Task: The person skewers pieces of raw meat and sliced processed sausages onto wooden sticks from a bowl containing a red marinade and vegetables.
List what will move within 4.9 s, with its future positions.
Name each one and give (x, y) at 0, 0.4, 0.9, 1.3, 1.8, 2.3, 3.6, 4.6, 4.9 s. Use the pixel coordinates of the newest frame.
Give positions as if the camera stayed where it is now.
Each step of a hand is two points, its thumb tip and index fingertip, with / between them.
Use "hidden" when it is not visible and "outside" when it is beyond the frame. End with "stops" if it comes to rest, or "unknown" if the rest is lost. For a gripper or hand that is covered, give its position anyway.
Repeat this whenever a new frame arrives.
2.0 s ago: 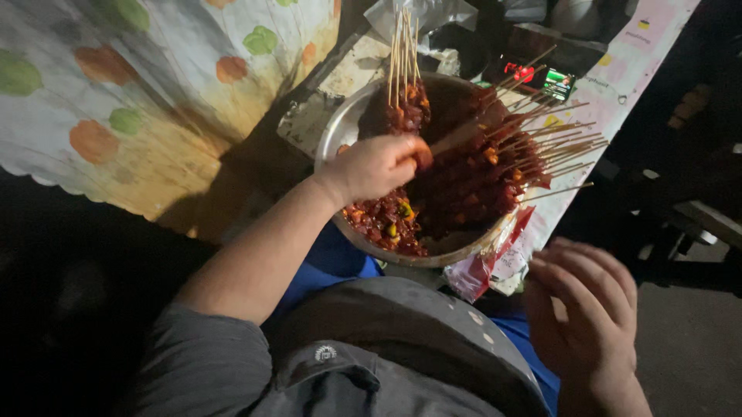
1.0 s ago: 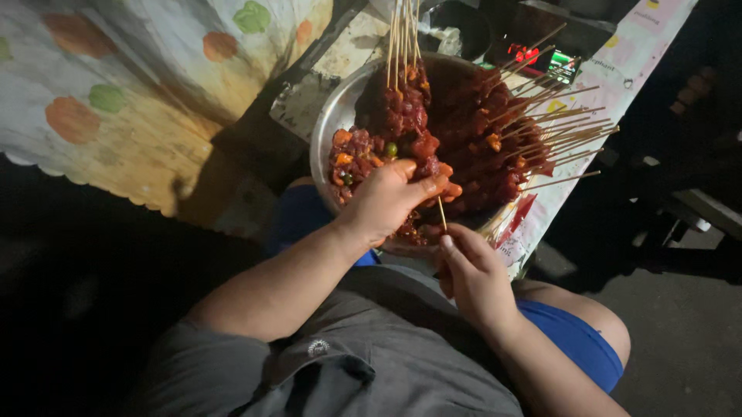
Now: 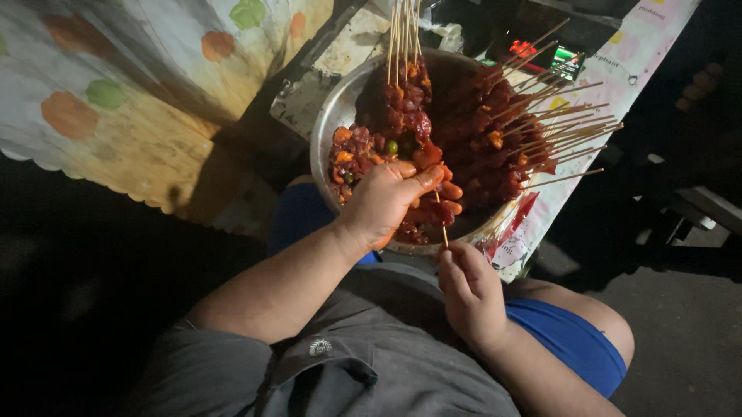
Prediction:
wooden skewer with marinated meat: (441, 213) (442, 209) (436, 215) (436, 210) (428, 205) (428, 199) (425, 196) (417, 205) (414, 205)
red marinated meat piece: (428, 156) (430, 159) (424, 165) (434, 184) hidden hidden hidden hidden hidden
marinated raw meat chunk: hidden hidden hidden hidden hidden hidden (355, 145) (365, 120) (372, 120)
left hand: (433, 169)/(445, 181) (426, 161)/(442, 161) (421, 156)/(436, 166) (432, 169)/(446, 175) (402, 132)/(424, 141) (372, 162)/(366, 161) (372, 161)/(363, 156) (361, 122)/(377, 118) (366, 124)/(381, 121)

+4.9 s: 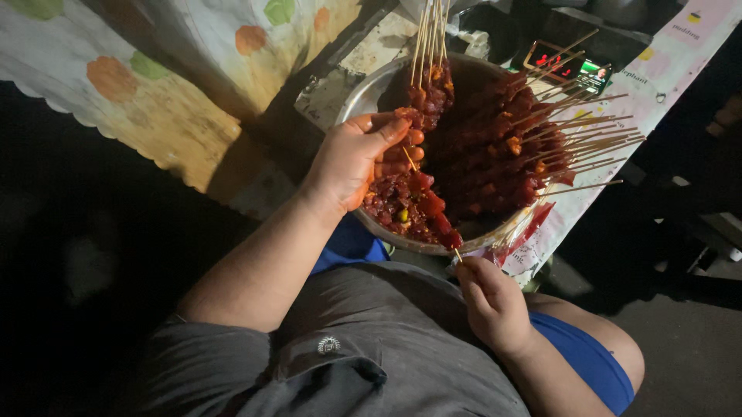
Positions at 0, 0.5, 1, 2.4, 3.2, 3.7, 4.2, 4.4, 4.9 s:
marinated raw meat chunk: (402, 118) (395, 124) (398, 122) (417, 131) (419, 142) (422, 146) (432, 154) (437, 164) (435, 175)
left hand: (396, 121)/(411, 120) (397, 131)/(405, 123) (397, 119)/(407, 120) (403, 123)/(417, 122) (400, 125)/(423, 121) (419, 137)/(439, 137) (417, 146)/(441, 154) (424, 152)/(448, 160) (424, 147)/(448, 141)

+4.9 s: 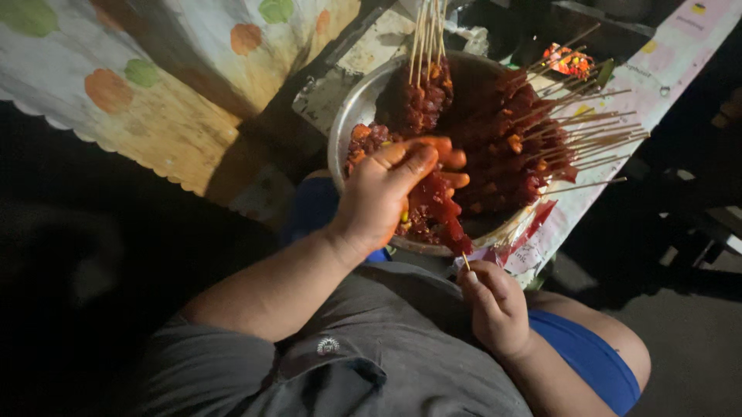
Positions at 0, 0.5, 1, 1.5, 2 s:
wooden skewer with marinated meat: (446, 208) (453, 202) (452, 194) (509, 121) (518, 96)
left hand: (421, 148)/(445, 142) (425, 146)/(436, 135) (457, 187)/(465, 175) (401, 154)/(398, 124) (400, 162)/(405, 144)
right hand: (473, 278)/(462, 278) (481, 275)/(471, 272) (479, 269)/(468, 272) (644, 175)/(636, 176) (601, 54)/(601, 51)

